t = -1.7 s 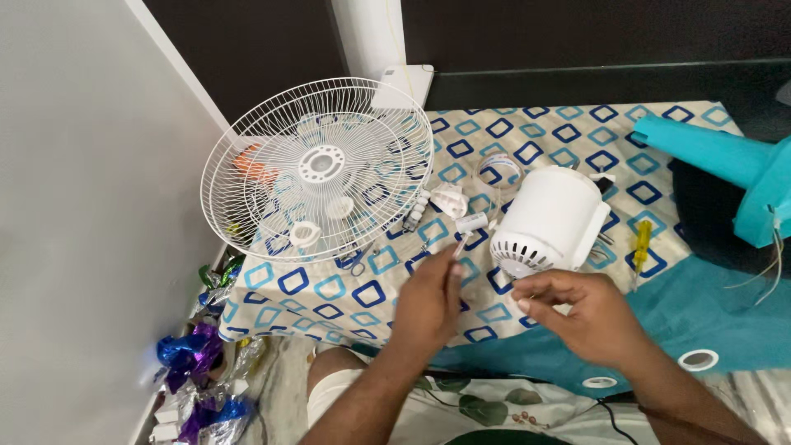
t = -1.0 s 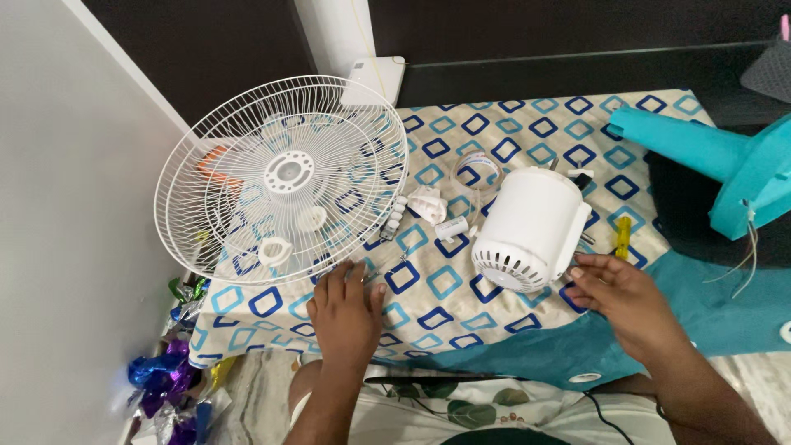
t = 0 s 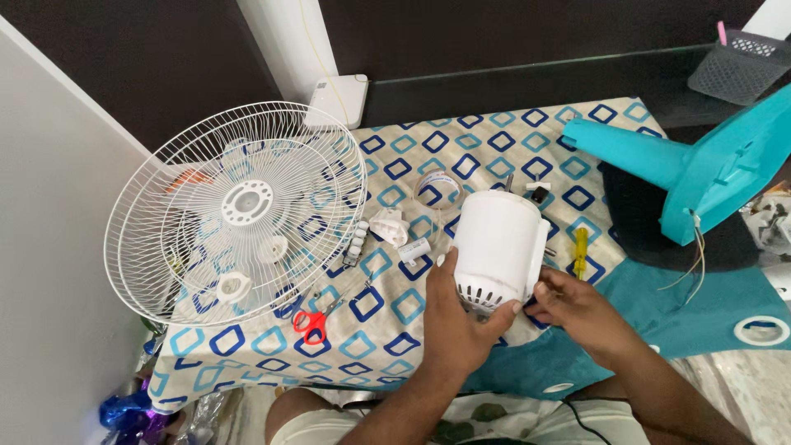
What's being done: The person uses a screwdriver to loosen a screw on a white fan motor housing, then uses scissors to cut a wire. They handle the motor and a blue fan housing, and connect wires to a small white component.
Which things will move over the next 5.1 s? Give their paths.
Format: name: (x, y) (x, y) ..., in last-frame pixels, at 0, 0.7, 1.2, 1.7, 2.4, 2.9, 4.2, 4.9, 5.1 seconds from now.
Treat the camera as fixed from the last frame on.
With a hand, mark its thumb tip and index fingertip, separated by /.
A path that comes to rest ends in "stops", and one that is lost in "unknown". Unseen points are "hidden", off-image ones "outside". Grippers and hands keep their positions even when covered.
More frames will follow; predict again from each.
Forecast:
white fan motor housing: (498, 250) (464, 240) (464, 237) (464, 239) (462, 242) (463, 240) (465, 242) (478, 246) (480, 248)
teal fan base with neck: (695, 169) (695, 169) (695, 169) (704, 164) (712, 156) (721, 201) (716, 210) (706, 212) (706, 212)
left hand: (514, 306)/(449, 250) (454, 272)/(426, 252) (453, 270)/(430, 237) (456, 270)/(438, 243) (456, 273)/(438, 248) (455, 273)/(437, 246) (458, 274)/(438, 248) (473, 305)/(434, 242) (475, 309)/(436, 244)
right hand: (540, 284)/(524, 278) (531, 295)/(526, 278) (653, 234)/(673, 227) (667, 238)/(727, 217) (700, 199)/(716, 195) (760, 245)/(758, 243) (563, 288)/(574, 242) (528, 285)/(543, 237) (527, 286)/(544, 238)

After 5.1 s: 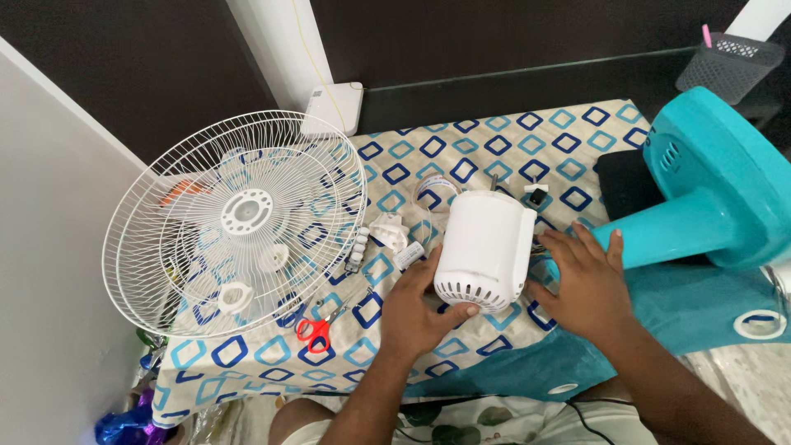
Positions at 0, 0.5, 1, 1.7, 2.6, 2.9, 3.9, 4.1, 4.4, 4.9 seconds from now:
white fan motor housing: (484, 250) (484, 250) (455, 253) (475, 250) (475, 250) (475, 250) (442, 245) (438, 245) stops
white plastic pivot bracket: (388, 231) (388, 231) (388, 231) (399, 219) (514, 230) (573, 266) (551, 221) (542, 217) (542, 227) (558, 228)
left hand: (481, 311)/(439, 246) (487, 321)/(437, 255) (462, 313)/(418, 259) (399, 244)/(409, 218) (497, 265)/(503, 236) (543, 299)/(572, 266) (452, 271)/(437, 215) (456, 259)/(445, 207) (470, 263)/(465, 239) (477, 271)/(485, 248)
right hand: (530, 286)/(545, 238) (523, 278)/(530, 236) (497, 280)/(500, 229) (558, 288)/(560, 240) (581, 256)/(570, 229) (590, 267)/(562, 242) (558, 234)/(550, 224) (547, 230)/(541, 222) (549, 237)/(546, 233) (570, 237)/(557, 236)

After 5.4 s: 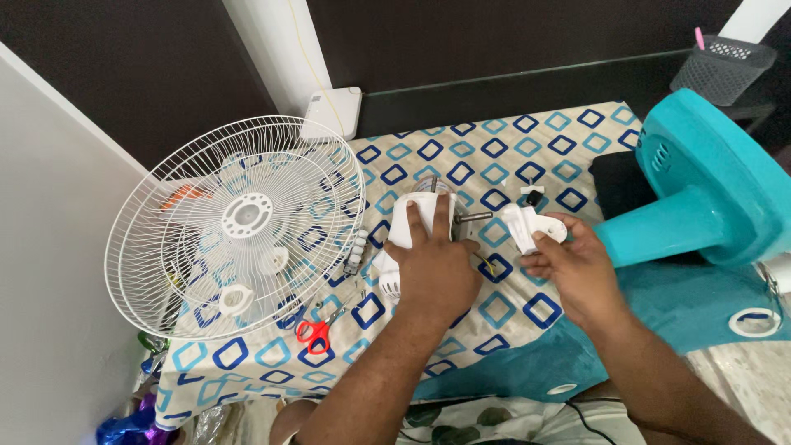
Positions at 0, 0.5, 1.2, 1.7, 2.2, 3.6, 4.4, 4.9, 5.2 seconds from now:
white plastic pivot bracket: (531, 227) (524, 226) (517, 227) (497, 232) (495, 229) (483, 230) (484, 230) (479, 227) (487, 229)
left hand: (468, 275)/(474, 255) (469, 272)/(475, 254) (478, 275)/(476, 262) (470, 273)/(471, 261) (461, 255)/(467, 230) (462, 265)/(458, 238) (464, 274)/(465, 249) (464, 272)/(467, 257) (472, 263)/(464, 227)
right hand: (540, 235)/(542, 221) (522, 239)/(534, 218) (513, 226)/(516, 213) (490, 240)/(492, 217) (489, 235)/(488, 210) (493, 253)/(491, 222) (499, 249)/(498, 224) (491, 251)/(493, 224) (491, 253)/(497, 220)

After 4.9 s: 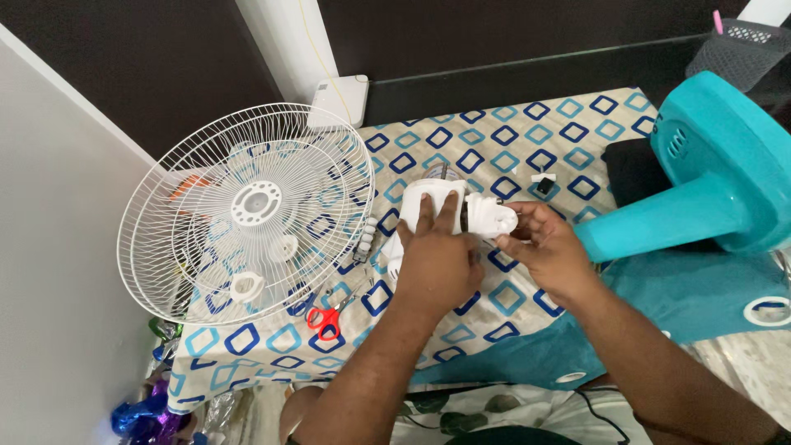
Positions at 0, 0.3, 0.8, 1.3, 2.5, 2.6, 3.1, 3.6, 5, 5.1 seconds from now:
white plastic pivot bracket: (489, 216) (497, 218) (496, 222) (498, 225) (497, 218) (497, 219) (496, 220) (584, 189) (568, 207) (568, 207)
left hand: (474, 262)/(477, 247) (482, 252)/(474, 216) (480, 250)/(485, 222) (481, 249)/(487, 225) (480, 247)/(486, 214) (478, 247)/(484, 213) (472, 253)/(471, 200) (478, 250)/(476, 227) (482, 248)/(479, 238) (481, 249)/(479, 238)
right hand: (502, 240)/(503, 213) (501, 243)/(507, 209) (498, 251)/(490, 241) (499, 262)/(491, 263) (614, 258)/(626, 250) (597, 266)/(607, 257) (507, 230)/(510, 211) (601, 197)/(612, 185) (534, 250)/(535, 247) (530, 251)/(533, 246)

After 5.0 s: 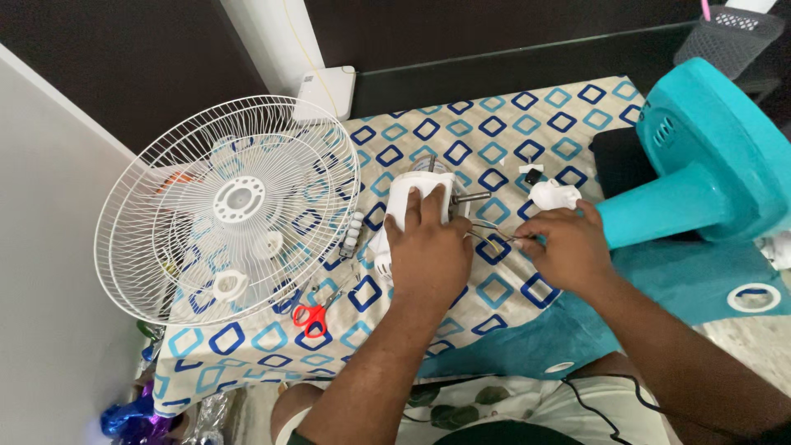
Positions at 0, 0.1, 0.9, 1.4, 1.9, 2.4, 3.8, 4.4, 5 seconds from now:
left hand: (467, 242)/(465, 232) (467, 243)/(465, 231) (471, 240)/(469, 230) (478, 238)/(480, 230) (479, 240)/(482, 233) (479, 241)/(480, 237) (488, 241)/(489, 239) (491, 247)/(491, 249) (497, 246)/(495, 244)
right hand: (520, 243)/(522, 240) (517, 244)/(519, 238) (518, 266)/(513, 255) (511, 264)/(511, 244) (524, 246)/(534, 240) (520, 258)/(523, 245) (500, 247)/(503, 243) (499, 248)/(496, 241) (503, 256)/(507, 231)

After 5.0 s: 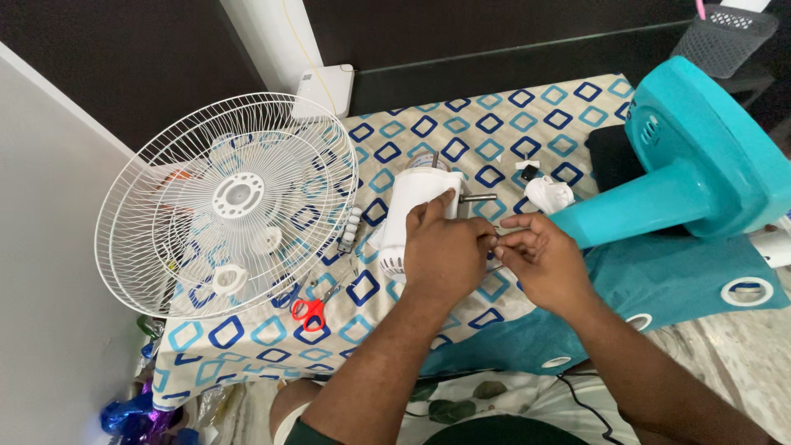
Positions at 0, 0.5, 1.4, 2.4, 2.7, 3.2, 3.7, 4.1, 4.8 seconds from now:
right hand: (497, 251)/(500, 226) (501, 244)/(503, 226) (505, 232)/(496, 230) (501, 238)/(502, 237) (509, 235)/(500, 246) (499, 241)/(504, 236) (502, 244)/(501, 229) (501, 237)/(499, 244) (502, 239)/(509, 239)

